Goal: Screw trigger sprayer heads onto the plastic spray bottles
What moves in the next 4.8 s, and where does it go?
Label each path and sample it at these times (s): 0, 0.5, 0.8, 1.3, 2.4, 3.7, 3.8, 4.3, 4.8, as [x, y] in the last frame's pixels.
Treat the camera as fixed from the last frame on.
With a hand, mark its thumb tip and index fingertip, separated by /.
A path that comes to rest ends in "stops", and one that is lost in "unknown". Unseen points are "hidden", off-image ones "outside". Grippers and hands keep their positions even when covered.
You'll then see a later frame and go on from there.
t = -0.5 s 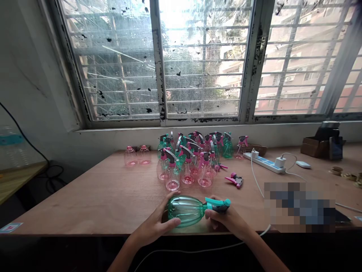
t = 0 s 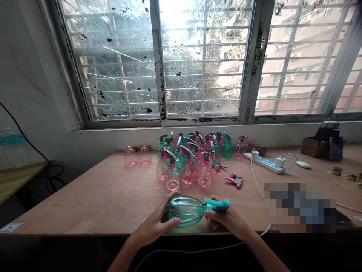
right hand: [205, 211]/[210, 213] [205, 211]/[210, 213] [205, 211]/[209, 213] [205, 211]/[209, 213] [206, 208]/[202, 208] [206, 208]/[200, 207] [206, 208]/[200, 206] [205, 208]/[200, 205] [206, 208]/[201, 208]

